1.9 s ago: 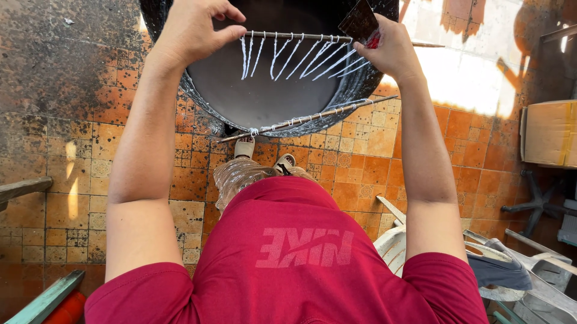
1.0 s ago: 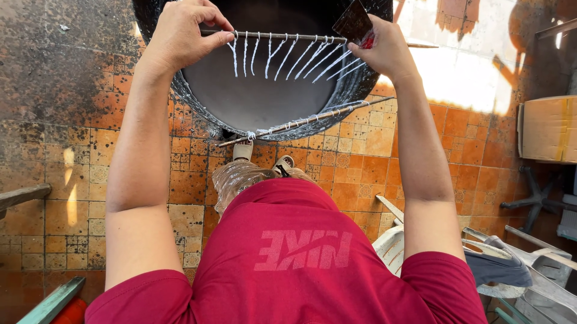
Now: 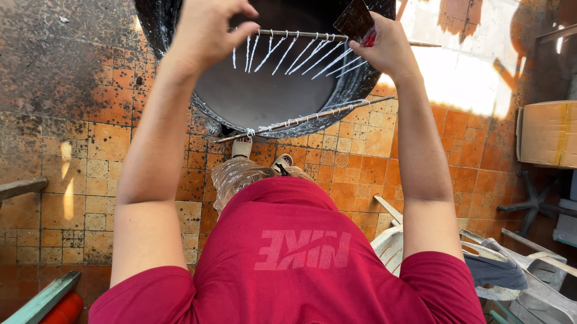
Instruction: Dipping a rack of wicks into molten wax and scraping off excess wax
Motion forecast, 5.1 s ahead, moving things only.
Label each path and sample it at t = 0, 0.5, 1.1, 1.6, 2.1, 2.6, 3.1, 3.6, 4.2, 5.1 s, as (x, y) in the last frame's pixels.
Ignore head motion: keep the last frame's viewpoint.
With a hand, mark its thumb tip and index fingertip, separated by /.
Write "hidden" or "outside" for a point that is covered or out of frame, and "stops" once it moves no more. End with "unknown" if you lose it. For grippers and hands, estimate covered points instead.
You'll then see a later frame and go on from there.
wooden rod with white wicks: (317, 36) (312, 34) (304, 41) (300, 36) (299, 39) (305, 38) (303, 39) (311, 21) (310, 11) outside
metal scraper with red and wooden handle: (364, 32) (363, 27) (364, 39) (367, 34) (331, 37) (348, 37) (324, 39) (348, 82) (321, 48) (302, 61)
left hand: (259, 28)/(255, 17) (217, 38)/(216, 40) (206, 38)/(208, 40) (200, 34)/(203, 37) (208, 36)/(210, 40) (209, 33)/(212, 37) (214, 35)/(216, 41) (210, 30)/(211, 37) (201, 28)/(202, 33) (197, 3)/(198, 8)
right hand: (351, 42)/(356, 32) (349, 38)/(354, 27) (348, 52)/(355, 44) (349, 43)/(357, 37) (320, 45)/(321, 36) (336, 45)/(340, 35) (311, 45)/(314, 25) (344, 84)/(355, 72) (319, 57)/(321, 57) (302, 69)/(306, 69)

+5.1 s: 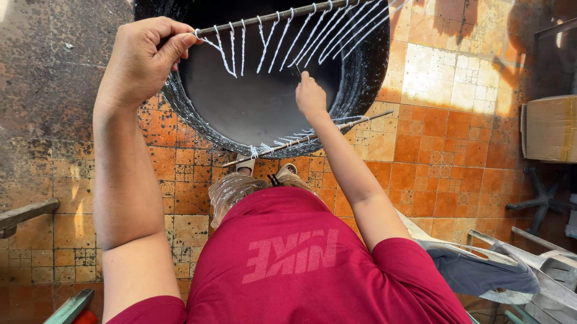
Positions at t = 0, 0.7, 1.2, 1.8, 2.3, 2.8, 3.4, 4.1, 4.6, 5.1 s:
wooden rod with white wicks: (307, 9) outside outside (314, 5) (288, 11) (293, 13) (290, 10) (322, 7) (317, 8) (293, 5)
metal scraper with red and wooden handle: (299, 76) (330, 55) (308, 84) (286, 59) (280, 80) (277, 77) (267, 79) (283, 71) (263, 70) (258, 79)
left hand: (194, 38)/(194, 42) (196, 27)/(199, 32) (197, 25)/(201, 32) (220, 36)/(223, 44) (220, 35)/(223, 41) (224, 37)/(227, 45) (239, 26)/(241, 34) (242, 31)/(243, 41) (239, 31)/(242, 38) (236, 20)/(237, 29)
right hand: (300, 83)/(303, 83) (330, 61)/(332, 62) (313, 88)/(318, 97) (287, 68)/(291, 73) (283, 86)/(286, 90) (279, 85)/(281, 88) (270, 86)/(275, 89) (283, 81)/(280, 80) (266, 79)/(270, 84) (263, 85)/(265, 87)

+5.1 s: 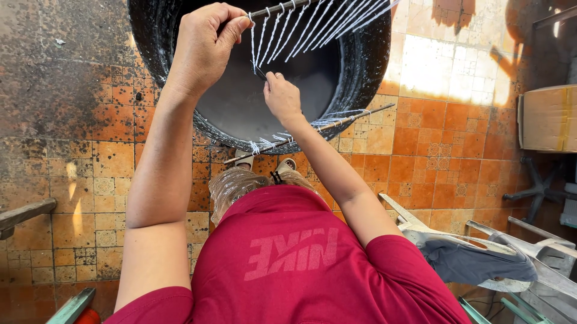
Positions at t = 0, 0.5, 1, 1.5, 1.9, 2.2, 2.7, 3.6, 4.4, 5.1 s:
wooden rod with white wicks: (305, 2) (322, 1) (327, 3) (323, 5) (319, 7) (316, 11) (329, 17) (293, 44) (305, 37) (305, 22)
metal scraper with red and wooden handle: (262, 76) (300, 86) (307, 48) (339, 38) (340, 39) (338, 42) (409, 30) (385, 19) (412, 7) (291, 86)
left hand: (247, 18)/(248, 27) (245, 22)/(246, 33) (240, 28)/(241, 36) (238, 29)/(240, 35) (237, 28)/(240, 37) (237, 30)/(239, 40) (229, 45)/(232, 52) (222, 80)/(215, 92) (223, 82)/(225, 86) (215, 75)/(222, 80)
right hand: (267, 82)/(270, 84) (294, 103)/(292, 96) (285, 58)/(294, 48) (316, 43)/(326, 4) (317, 43)/(324, 2) (315, 52)/(320, 9) (396, 14)/(403, 4) (378, 1)/outside outside (298, 96)/(296, 92)

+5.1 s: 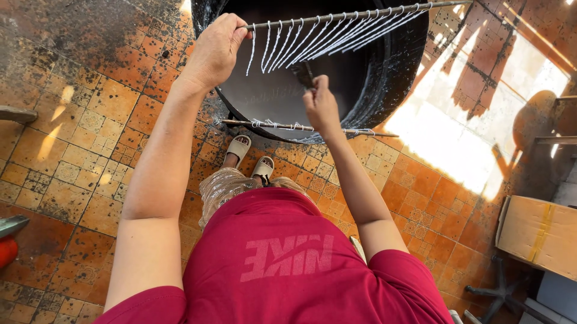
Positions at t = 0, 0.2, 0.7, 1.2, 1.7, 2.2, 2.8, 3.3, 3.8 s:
wooden rod with white wicks: (343, 15) (343, 9) outside outside outside outside outside outside outside
metal scraper with red and wooden handle: (307, 82) (287, 74) (280, 68) (337, 97) (452, 45) outside outside outside outside
left hand: (243, 28)/(248, 37) (245, 22)/(249, 31) (245, 2)/(248, 13) outside/(227, 9) outside/(85, 14) outside outside outside outside
right hand: (309, 94)/(310, 89) (290, 85)/(295, 82) (282, 73)/(284, 70) (332, 111)/(343, 111) (446, 22)/(448, 19) outside outside outside outside

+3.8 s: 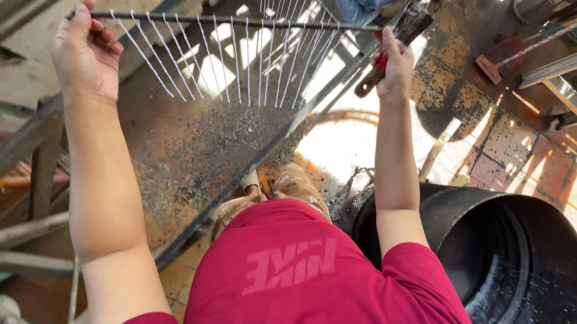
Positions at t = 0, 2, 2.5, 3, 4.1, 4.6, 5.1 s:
wooden rod with white wicks: (243, 22) (301, 36) (302, 36) (310, 45) (315, 34) (315, 34) hidden
metal scraper with red and wooden handle: (389, 51) (368, 77) (366, 77) (366, 76) (368, 73) (346, 178) (308, 302)
right hand: (386, 31)/(383, 35) (354, 73)/(357, 76) (354, 72)/(357, 73) (354, 73)/(356, 73) (356, 70)/(361, 71) (336, 179)/(340, 182) (300, 294)/(298, 301)

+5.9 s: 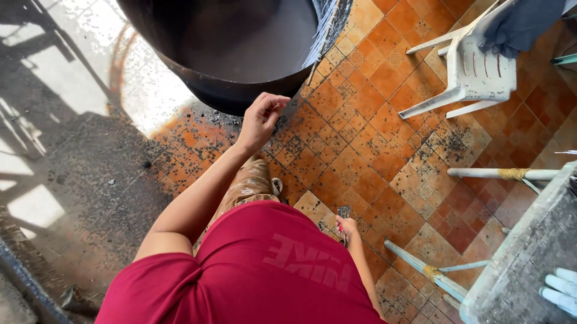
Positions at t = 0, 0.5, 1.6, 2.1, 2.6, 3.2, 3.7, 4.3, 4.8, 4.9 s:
wooden rod with white wicks: (328, 27) (328, 27) (328, 27) (328, 27) outside outside outside outside (272, 23) (271, 24)
metal scraper with red and wooden handle: (343, 221) (376, 175) (423, 73) (390, 39) outside outside outside outside outside outside
left hand: (279, 106)/(289, 99) (339, 71)/(350, 65) (332, 29)/(336, 18) outside (330, 36)/(323, 35) (299, 8)/(293, 10) outside outside (266, 43)/(260, 39) (264, 45)/(259, 41)
right hand: (335, 213)/(336, 220) (368, 167)/(369, 173) (414, 71)/(414, 70) (379, 39)/(380, 40) outside outside outside outside outside outside

